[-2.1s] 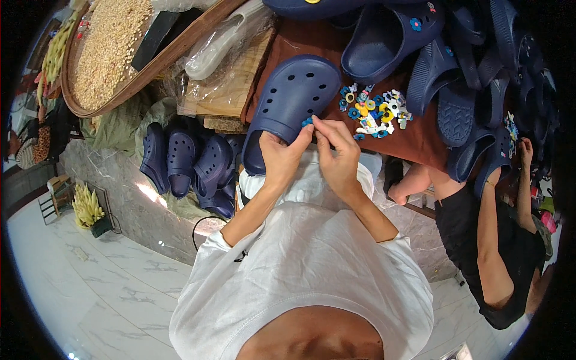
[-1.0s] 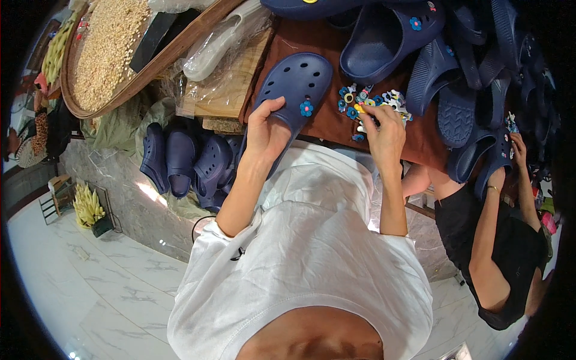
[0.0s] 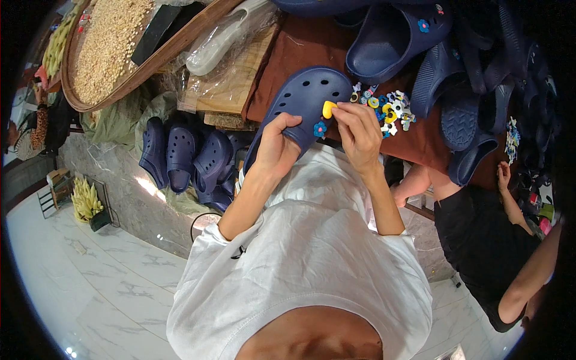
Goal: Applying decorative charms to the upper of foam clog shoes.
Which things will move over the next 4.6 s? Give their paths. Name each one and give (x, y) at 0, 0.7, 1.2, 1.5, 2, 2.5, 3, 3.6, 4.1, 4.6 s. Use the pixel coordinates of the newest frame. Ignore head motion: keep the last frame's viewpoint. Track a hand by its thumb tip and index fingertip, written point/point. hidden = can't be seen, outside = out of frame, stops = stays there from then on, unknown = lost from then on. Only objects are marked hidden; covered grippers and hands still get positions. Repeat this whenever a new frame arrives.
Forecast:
navy foam clog: (297, 115) (287, 114) (287, 118) (287, 118) (288, 121) (276, 129) (274, 133) (249, 134) (265, 126) (296, 123)
blue flower charm: (320, 130) (321, 131) (322, 138) (319, 142) (316, 145) (307, 149) (295, 152) (267, 148) (283, 143) (312, 141)
yellow heart charm: (328, 109) (329, 108) (332, 118) (331, 122) (326, 120) (315, 127) (304, 127) (270, 121) (292, 118) (323, 118)
left hand: (297, 116)/(307, 104) (316, 128)/(310, 112) (312, 142)/(312, 132) (313, 149)/(313, 137) (311, 144)/(307, 123) (301, 152)/(299, 139) (283, 148)/(284, 133) (251, 146)/(253, 131) (268, 137)/(270, 123) (299, 128)/(304, 125)
right hand: (339, 120)/(337, 111) (331, 112)/(337, 102) (332, 120)/(338, 88) (331, 122)/(337, 89) (325, 121)/(336, 90) (313, 128)/(321, 91) (309, 128)/(319, 99) (354, 116)/(352, 102) (339, 125)/(343, 106) (327, 121)/(340, 98)

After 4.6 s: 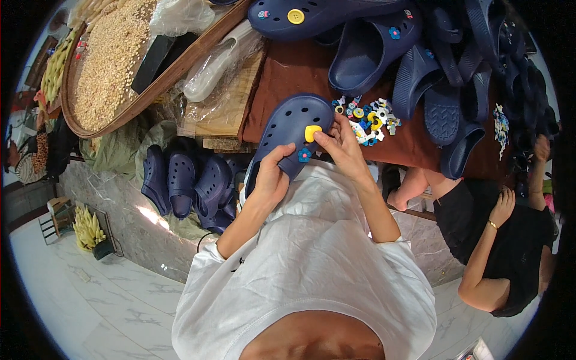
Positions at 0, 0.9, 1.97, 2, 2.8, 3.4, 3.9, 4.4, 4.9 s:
navy foam clog: (288, 139) (288, 140) (281, 151) (279, 150) (276, 154) (276, 151) (284, 145) (292, 138) (290, 135)
blue flower charm: (304, 155) (309, 156) (314, 165) (314, 165) (312, 170) (310, 169) (312, 159) (306, 154) (308, 151)
yellow heart charm: (312, 132) (317, 135) (323, 145) (322, 144) (321, 150) (320, 150) (318, 139) (315, 133) (316, 131)
blue Alice banner charm: hidden hidden (316, 121) (316, 120) (323, 139) (322, 133) (315, 115) (307, 109) (309, 107)
left hand: (291, 144)/(296, 141) (289, 144)/(293, 132) (302, 155)/(300, 142) (302, 156)/(300, 142) (307, 179)/(308, 167) (304, 173)/(303, 158) (298, 150)/(299, 133) (288, 141)/(292, 130) (287, 134)/(290, 128)
right hand: (316, 134)/(327, 112) (365, 100)/(368, 95) (326, 121)/(332, 118) (326, 122)/(332, 119) (329, 134)/(339, 133) (327, 131)/(336, 122) (317, 120)/(325, 110) (342, 116)/(344, 109) (357, 145)/(368, 131)

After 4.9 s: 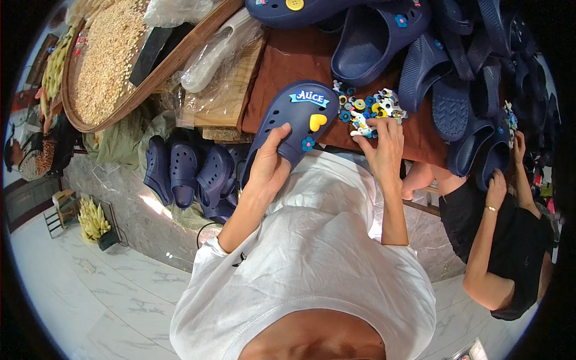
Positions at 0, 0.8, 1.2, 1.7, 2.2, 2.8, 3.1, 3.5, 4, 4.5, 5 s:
navy foam clog: (290, 126) (275, 130) (271, 129) (275, 127) (288, 123) (291, 115) (285, 114) (285, 113) (286, 114) (287, 112) (286, 107)
blue flower charm: (308, 143) (312, 153) (312, 154) (307, 154) (305, 151) (306, 132) (307, 128) (308, 130) (308, 130) (305, 128) (300, 125)
yellow heart charm: (317, 121) (326, 137) (325, 137) (324, 136) (323, 136) (319, 111) (317, 107) (318, 108) (318, 108) (315, 106) (309, 101)
blue Alice banner charm: (310, 97) hidden hidden hidden (328, 114) (313, 87) (311, 83) (311, 84) (311, 83) (307, 82) (298, 79)
white rabbit charm: (362, 126) (316, 123) (295, 124) (286, 121) (285, 113) (274, 101) (272, 103) (272, 104) (272, 105) (269, 104) (262, 105)
left hand: (286, 125)/(289, 118) (304, 142)/(298, 121) (304, 140)/(303, 121) (295, 123)/(290, 114) (284, 117)/(284, 111) (275, 108)/(286, 102) (285, 113)/(289, 100) (293, 120)/(292, 105) (293, 121)/(292, 105) (289, 119)/(288, 103) (282, 117)/(282, 100)
right hand: (360, 137)/(372, 122) (323, 125)/(324, 113) (308, 125)/(305, 111) (310, 128)/(294, 111) (355, 113)/(346, 105) (347, 121)/(345, 112) (338, 101)/(339, 88) (329, 94)/(331, 79) (332, 92)/(330, 78) (366, 100)/(362, 94) (359, 108)/(360, 103)

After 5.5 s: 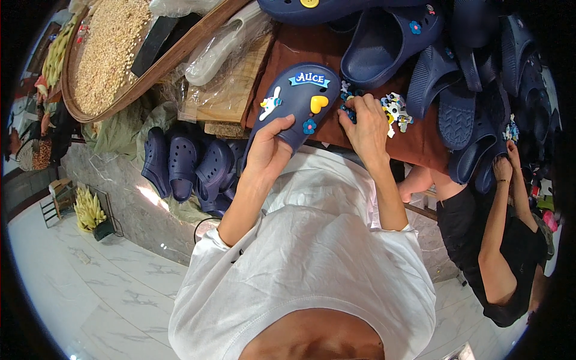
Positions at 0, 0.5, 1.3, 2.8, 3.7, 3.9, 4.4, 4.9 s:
blue flower charm: (310, 126) (314, 128) (318, 133) (313, 134) (311, 133) (313, 135) (307, 127) (287, 125)
yellow heart charm: (319, 103) (322, 105) (327, 110) (325, 111) (323, 111) (325, 114) (320, 110) (297, 99)
blue Alice banner charm: (310, 78) (315, 80) (321, 85) (320, 86) (319, 86) (322, 89) (317, 85) (293, 72)
white rabbit charm: (271, 103) (275, 104) (279, 107) (276, 106) (274, 104) (277, 105) (273, 100) (253, 92)
small blue and pink charm: hidden (332, 96) (334, 99) (334, 101) (331, 100) (333, 102) (321, 95) (308, 87)
left hand: (291, 117)/(291, 100) (296, 119)/(295, 104) (306, 127)/(299, 109) (302, 127)/(294, 106) (299, 124)/(292, 105) (302, 127)/(295, 107) (310, 132)/(298, 107) (286, 120)/(277, 94)
right hand: (343, 112)/(351, 106) (342, 97)/(341, 92) (338, 100)/(346, 83) (343, 94)/(346, 90) (331, 101)/(342, 74) (332, 101)/(340, 75) (329, 101)/(343, 78) (326, 111)/(345, 82)

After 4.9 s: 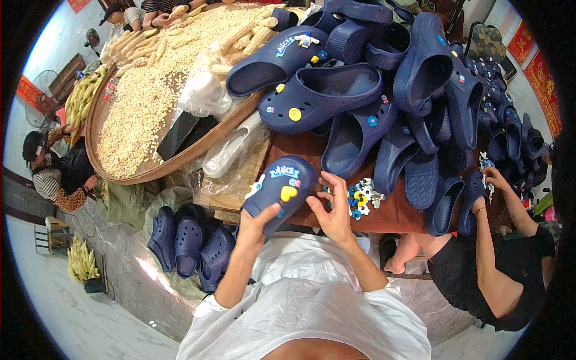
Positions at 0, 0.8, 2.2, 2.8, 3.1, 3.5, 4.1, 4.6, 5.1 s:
navy foam clog: (279, 193) (303, 12) hidden hidden hidden hidden hidden hidden hidden
navy foam clog: (188, 245) hidden (189, 240) (167, 231) (230, 205) (275, 196) (274, 196) (277, 197) (290, 207)
blue flower charm: (281, 212) outside hidden hidden hidden hidden hidden hidden hidden
yellow heart charm: (288, 193) outside hidden hidden hidden hidden hidden hidden hidden
left hand: (280, 208)/(273, 189) outside (183, 249)/(186, 252) (150, 241)/(155, 234) (194, 218)/(204, 208) (256, 208)/(261, 201) (266, 190)/(272, 183) (270, 193)/(278, 184) (286, 207)/(294, 195)
right hand: (309, 200)/(322, 177) (332, 210)/(335, 198) (313, 212)/(311, 207) (331, 202)/(340, 191) (324, 191)/(346, 181) (323, 196)/(335, 182) (326, 198)/(326, 184) (340, 198)/(338, 191) (334, 193)/(331, 186)

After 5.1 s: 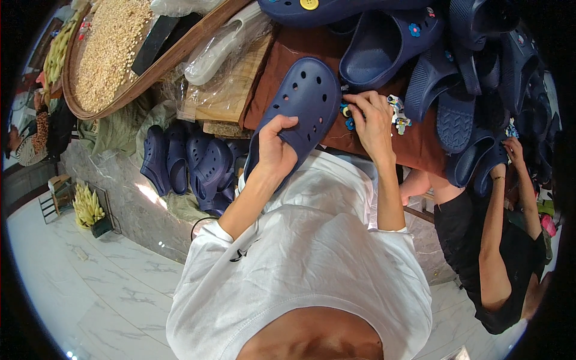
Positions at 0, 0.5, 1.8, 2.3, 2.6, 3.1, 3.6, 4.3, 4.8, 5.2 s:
navy foam clog: (295, 117) (295, 116) (286, 139) (287, 140) (288, 128) (290, 132) (283, 135) (281, 147) (287, 132) (291, 124)
small blue and pink charm: hidden hidden (321, 125) (318, 125) (320, 114) (331, 119) (331, 128) (318, 143) (315, 120) (319, 107)
pale yellow button charm: (347, 112) (347, 112) (347, 112) (347, 112) (342, 108) (332, 99) (334, 114) (319, 127) (309, 103) (310, 90)
left hand: (291, 119)/(302, 104) (288, 118)/(302, 98) (288, 157)/(300, 134) (279, 144)/(290, 127) (280, 135)/(293, 120) (304, 146)/(308, 136) (304, 164)/(304, 152) (280, 168)/(281, 149) (274, 147)/(284, 123) (283, 133)/(293, 111)
right hand: (353, 106)/(350, 98) (347, 105)/(349, 100) (322, 127)/(328, 123) (352, 116)/(354, 109) (342, 116)/(345, 108) (332, 108)/(339, 103) (337, 111)/(345, 91) (323, 128)/(331, 102) (344, 100)/(351, 90) (346, 99)/(351, 92)

